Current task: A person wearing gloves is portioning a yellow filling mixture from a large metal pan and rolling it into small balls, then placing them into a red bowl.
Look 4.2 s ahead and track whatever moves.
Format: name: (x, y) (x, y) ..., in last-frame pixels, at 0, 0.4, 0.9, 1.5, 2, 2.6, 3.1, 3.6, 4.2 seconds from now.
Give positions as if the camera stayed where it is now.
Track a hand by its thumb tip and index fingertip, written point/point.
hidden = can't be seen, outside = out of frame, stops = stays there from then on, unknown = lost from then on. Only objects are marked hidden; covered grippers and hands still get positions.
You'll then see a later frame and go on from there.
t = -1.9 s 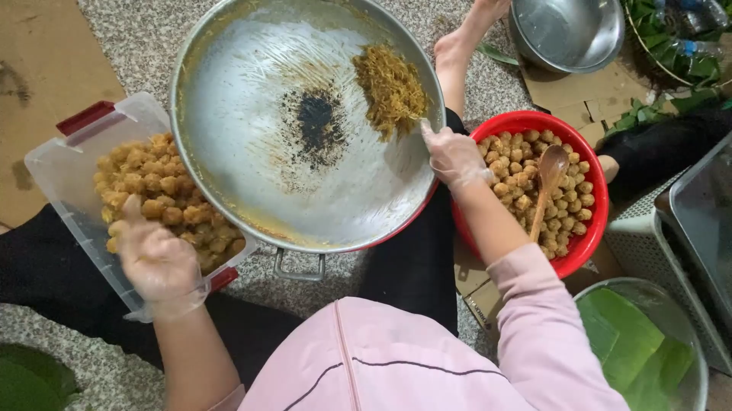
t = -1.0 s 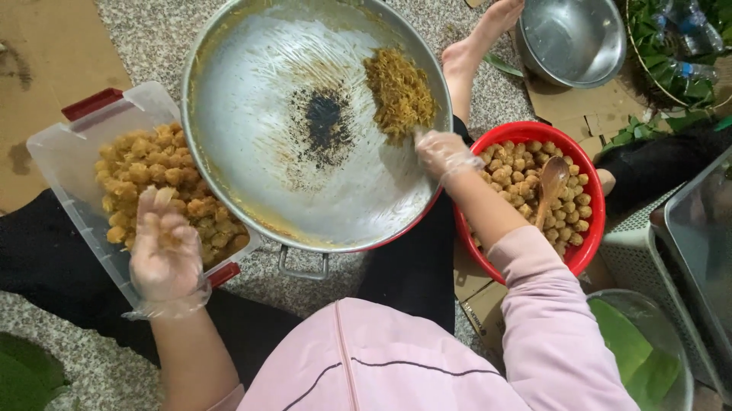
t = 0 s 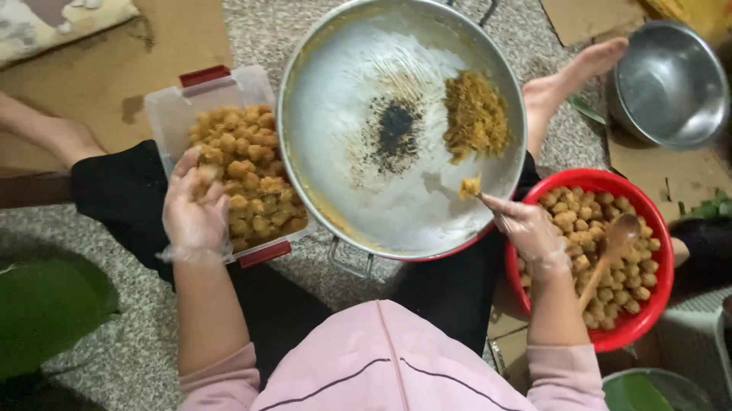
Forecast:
small metal spoon: (480, 196) (482, 189) (441, 206) (435, 202) (410, 208) (431, 199) (462, 153) (488, 163) (491, 154)
yellow filling ball: (469, 186) (473, 178) (424, 203) (403, 195) (407, 196) (418, 190) (403, 199) (400, 204) (396, 211)
left hand: (192, 168)/(190, 149) (238, 107)/(187, 83) (418, 172)/(433, 191) (405, 172)/(410, 168) (397, 173)/(420, 172) (388, 158)/(419, 168) (406, 174)/(412, 173) (406, 188)/(402, 172) (416, 195)/(414, 166)
right hand: (493, 214)/(485, 200) (495, 214)/(492, 192) (470, 224)/(444, 207) (458, 235)/(443, 216) (429, 241)/(415, 214) (455, 222)/(443, 200) (474, 190)/(466, 163) (485, 184)/(492, 163) (495, 186)/(493, 161)

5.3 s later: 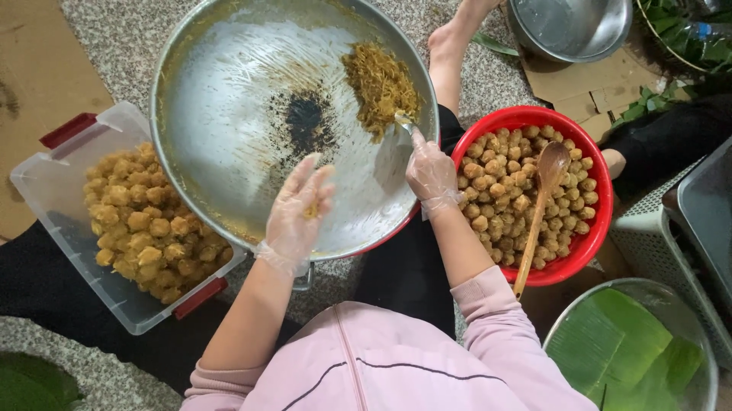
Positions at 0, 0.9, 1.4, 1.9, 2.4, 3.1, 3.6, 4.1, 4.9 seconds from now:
small metal spoon: (406, 124) (389, 123) (391, 143) (354, 197) (342, 218) (337, 219) (350, 199) (376, 180) (380, 169)
yellow filling ball: hidden hidden (382, 136) (344, 198) (318, 213) (304, 216) (293, 219) (290, 214) (297, 212)
left hand: (312, 177)/(314, 158) (300, 175)/(306, 162) (141, 184)/(146, 169) (215, 196)/(235, 186) (346, 213)/(340, 209) (325, 213)/(322, 204) (273, 187)/(317, 189) (261, 193)/(281, 182) (270, 194)/(296, 198)
right hand: (418, 153)/(412, 127) (406, 150)/(388, 125) (400, 158)/(399, 153) (387, 208)/(364, 197) (360, 226)/(336, 217) (369, 224)/(347, 214) (378, 218)/(364, 207) (395, 205)/(387, 195) (395, 195)/(390, 184)

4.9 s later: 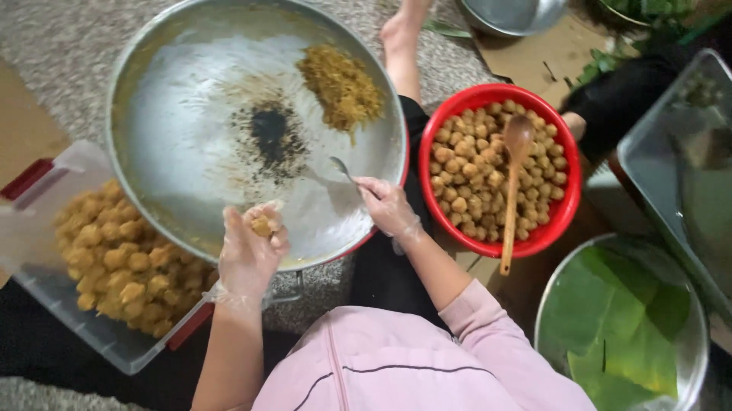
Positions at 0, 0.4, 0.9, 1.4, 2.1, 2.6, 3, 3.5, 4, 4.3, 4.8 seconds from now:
small metal spoon: (342, 169) (340, 168) (357, 124) (350, 146) (350, 169) (351, 169) (339, 182) (288, 223) (325, 193) (342, 170) (345, 131)
yellow filling ball: (262, 226) (217, 248) (173, 273) (128, 298) (97, 280) (76, 267) hidden hidden hidden hidden hidden
yellow filling ball: hidden hidden hidden (339, 148) (337, 164) (337, 162) (325, 175) (281, 223) (269, 234) (271, 221) (256, 225)
left hand: (230, 212)/(258, 212) (196, 224)/(216, 207) (135, 264)/(148, 248) (97, 283)/(108, 278) (50, 301)/(75, 276) (39, 259)/(42, 245) (80, 227)/(73, 209) (262, 195)/(295, 199) (261, 200)/(276, 208) (263, 206)/(273, 193) (238, 211)/(244, 192)
right hand: (361, 192)/(354, 182) (357, 186)/(346, 168) (381, 143)/(357, 121) (369, 162)/(365, 163) (371, 179)/(357, 171) (370, 179)/(357, 171) (363, 194)/(346, 181) (330, 228)/(297, 221) (355, 208)/(332, 199) (364, 190)/(349, 177) (371, 149)/(347, 129)

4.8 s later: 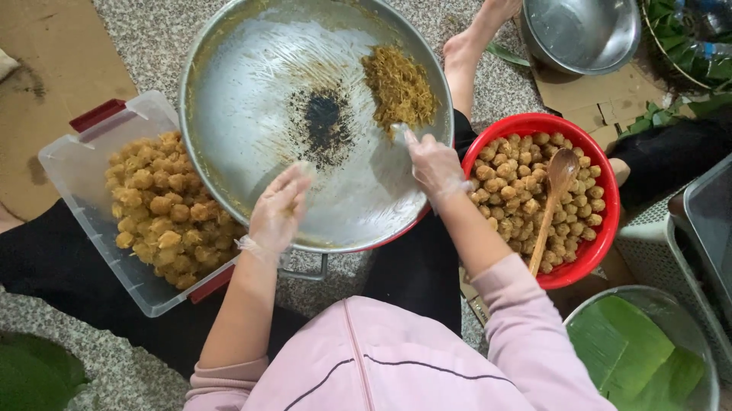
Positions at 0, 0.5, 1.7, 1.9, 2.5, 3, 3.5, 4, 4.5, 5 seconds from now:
small metal spoon: (401, 130) (402, 135) (404, 166) (402, 165) (404, 165) (405, 164) (405, 166) (391, 175) (336, 212) (392, 179)
yellow filling ball: (306, 199) (290, 200) (293, 204) (294, 204) (283, 203) (265, 216) (105, 208) hidden hidden hidden
yellow filling ball: hidden hidden (393, 154) (393, 153) (393, 152) (395, 151) (395, 154) (379, 164) (342, 183) (303, 203)
left hand: (292, 182)/(301, 165) (279, 181)/(284, 170) (283, 174)/(299, 180) (285, 173)/(303, 172) (259, 170)/(282, 175) (231, 187)/(277, 204) (32, 211)/(71, 184) (177, 192)/(191, 167) (328, 188)/(344, 199) (301, 183)/(307, 171)
right hand: (423, 152)/(404, 128) (410, 149)/(408, 142) (419, 176)/(410, 162) (418, 176)/(409, 163) (417, 177)/(408, 162) (418, 177)/(409, 162) (417, 177)/(407, 168) (408, 188)/(395, 172) (377, 218)/(342, 205) (405, 201)/(392, 184)

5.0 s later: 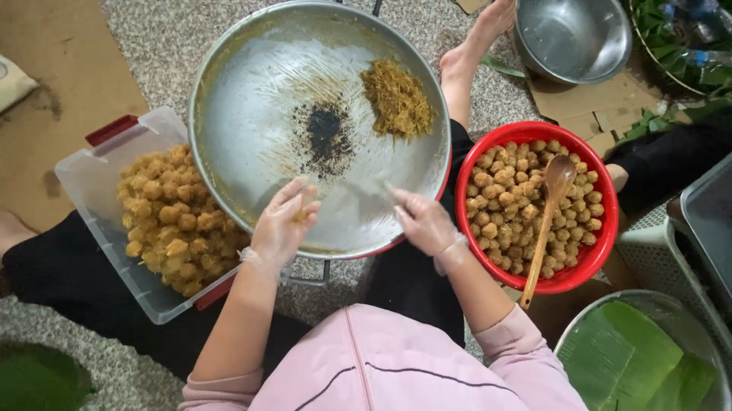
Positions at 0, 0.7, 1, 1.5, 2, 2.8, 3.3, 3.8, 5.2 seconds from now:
small metal spoon: (388, 188) (393, 141) (362, 168) (321, 215) (347, 192) (367, 180) (367, 180) (366, 182) (395, 157)
yellow filling ball: (301, 213) (295, 209) (297, 209) (303, 210) (310, 212) (282, 204) (298, 193) (297, 207) hidden
left hand: (298, 194)/(305, 182) (283, 185)/(297, 180) (290, 190)/(298, 181) (323, 195)/(330, 196) (312, 193)/(317, 188) (261, 179)/(294, 183) (285, 183)/(299, 176) (291, 189)/(292, 168) (255, 176)/(272, 164)
right hand: (400, 210)/(388, 194) (400, 160)/(392, 140) (384, 187)/(372, 179) (363, 221)/(327, 211) (382, 208)/(358, 193) (388, 198)/(375, 186) (388, 200)/(377, 189) (388, 201)/(376, 191) (401, 179)/(393, 160)

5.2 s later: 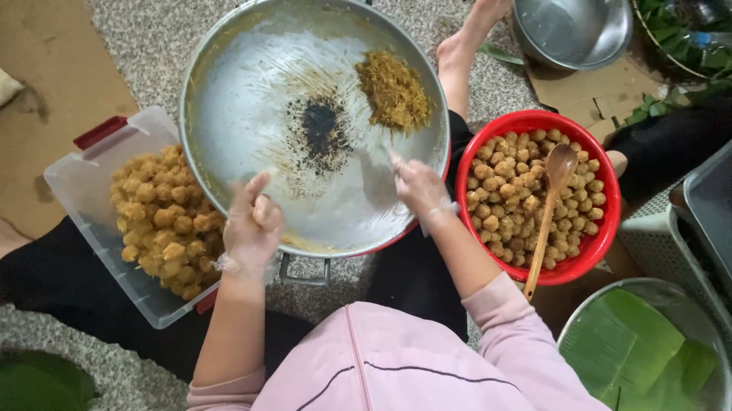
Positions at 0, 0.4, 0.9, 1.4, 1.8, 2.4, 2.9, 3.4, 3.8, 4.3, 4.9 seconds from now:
small metal spoon: (391, 153) (403, 120) (380, 125) (332, 203) (320, 222) (336, 244) (264, 246) (414, 178) (428, 161) (423, 159) (403, 211)
yellow filling ball: hidden hidden hidden (319, 204) (297, 209) (262, 218) (280, 223) (297, 227) (321, 233) hidden hidden
left hand: (248, 180)/(265, 167) (193, 197)/(201, 179) (51, 234)/(74, 211) (238, 231)/(245, 199) (316, 199)/(325, 210) (256, 198)/(259, 177) (220, 203)/(218, 182) (295, 211)/(294, 193) (318, 207)/(322, 204) (343, 223)/(332, 204) (331, 220)/(332, 211)
right hand: (398, 175)/(389, 156) (406, 152)/(403, 120) (384, 149)/(383, 122) (375, 216)/(342, 202) (349, 233)/(323, 221) (362, 264)/(366, 245) (278, 257)/(287, 250) (432, 192)/(433, 189) (446, 174)/(449, 176) (439, 172)/(432, 161) (425, 213)/(410, 207)

